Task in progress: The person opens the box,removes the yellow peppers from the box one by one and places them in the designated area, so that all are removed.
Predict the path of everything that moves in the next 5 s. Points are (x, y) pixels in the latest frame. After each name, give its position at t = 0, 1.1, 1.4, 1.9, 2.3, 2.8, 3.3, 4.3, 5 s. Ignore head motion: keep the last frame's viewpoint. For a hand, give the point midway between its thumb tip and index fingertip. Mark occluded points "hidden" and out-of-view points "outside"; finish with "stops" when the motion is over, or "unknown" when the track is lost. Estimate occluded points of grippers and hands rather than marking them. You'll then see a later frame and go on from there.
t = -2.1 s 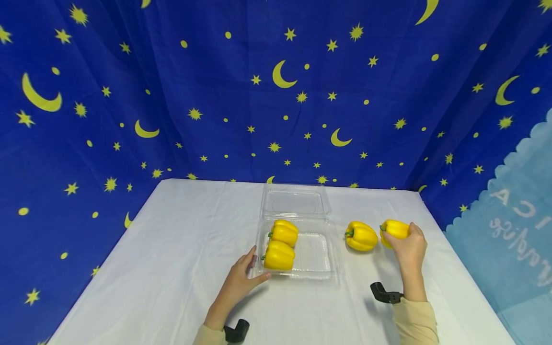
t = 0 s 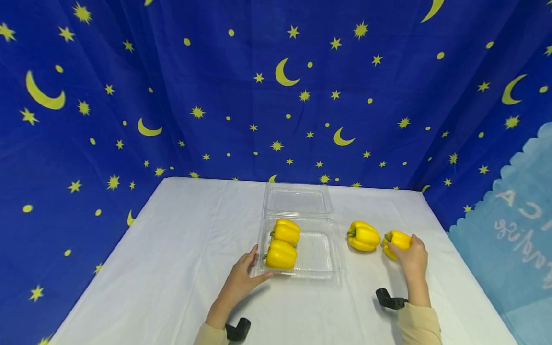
right hand: (402, 242) (396, 233) (388, 233) (372, 233) (359, 233) (343, 234) (332, 237) (303, 244) (290, 247)

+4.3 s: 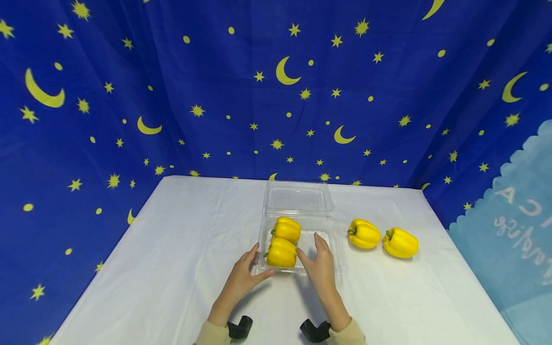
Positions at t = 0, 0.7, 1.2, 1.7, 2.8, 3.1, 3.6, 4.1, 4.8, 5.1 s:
yellow bell pepper: (282, 253) (282, 253) (281, 253) (281, 252) (280, 251) (280, 250) (281, 246) (284, 246) (297, 242) (301, 240)
right hand: (305, 242) (291, 246) (282, 249) (277, 250) (276, 252) (277, 250) (278, 246) (280, 245) (293, 240) (298, 238)

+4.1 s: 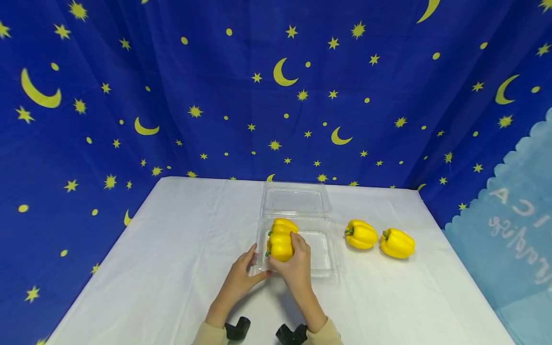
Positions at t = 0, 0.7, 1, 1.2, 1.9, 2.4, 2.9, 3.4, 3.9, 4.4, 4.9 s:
yellow bell pepper: (281, 246) (295, 242) (299, 240) (303, 241) (317, 240) (325, 240) (335, 241) (341, 242) (349, 243) (358, 245) (365, 250)
right hand: (278, 245) (291, 240) (295, 239) (300, 239) (316, 237) (325, 238) (334, 239) (340, 241) (349, 242) (360, 243) (365, 247)

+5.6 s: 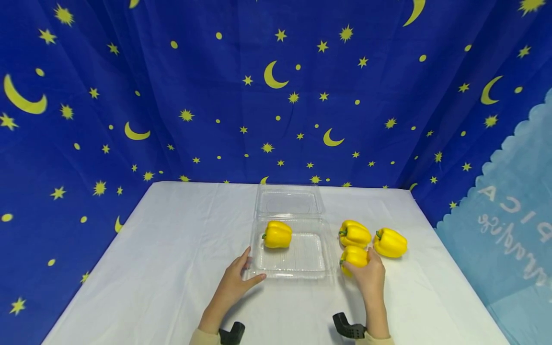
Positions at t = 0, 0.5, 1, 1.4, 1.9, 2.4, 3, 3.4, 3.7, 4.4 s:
right hand: (358, 257) (356, 258) (357, 259) (358, 255) (358, 246) (340, 233) (303, 230) (291, 235) (285, 231) (276, 231)

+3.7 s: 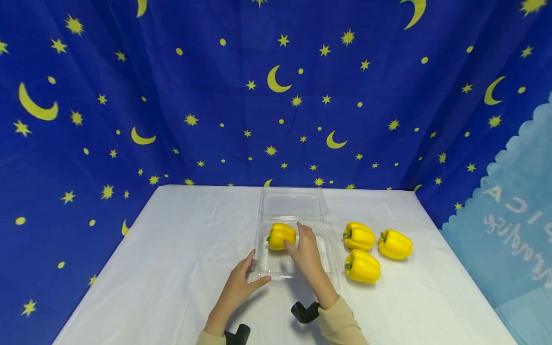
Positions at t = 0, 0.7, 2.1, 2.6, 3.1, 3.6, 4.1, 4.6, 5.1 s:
yellow bell pepper: (282, 237) (280, 236) (280, 236) (282, 236) (289, 233) (300, 232) (313, 236) (319, 237) (333, 236)
right hand: (289, 233) (281, 233) (277, 234) (280, 236) (288, 232) (300, 230) (313, 233) (321, 234) (333, 234)

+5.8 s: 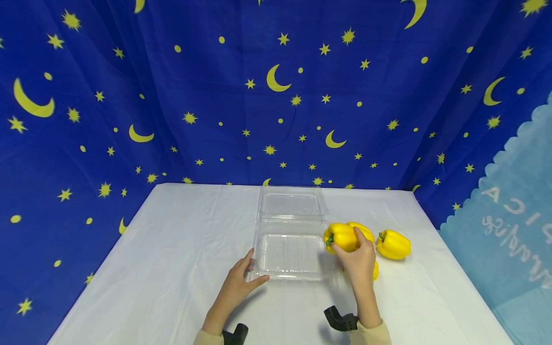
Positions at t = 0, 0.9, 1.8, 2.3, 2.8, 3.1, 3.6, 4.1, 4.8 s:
yellow bell pepper: (341, 238) (359, 241) (372, 244) (381, 248) (393, 250) (398, 252) (402, 258) (401, 265) (398, 268)
right hand: (343, 237) (360, 239) (372, 242) (384, 247) (395, 249) (402, 251) (406, 256) (406, 263) (404, 268)

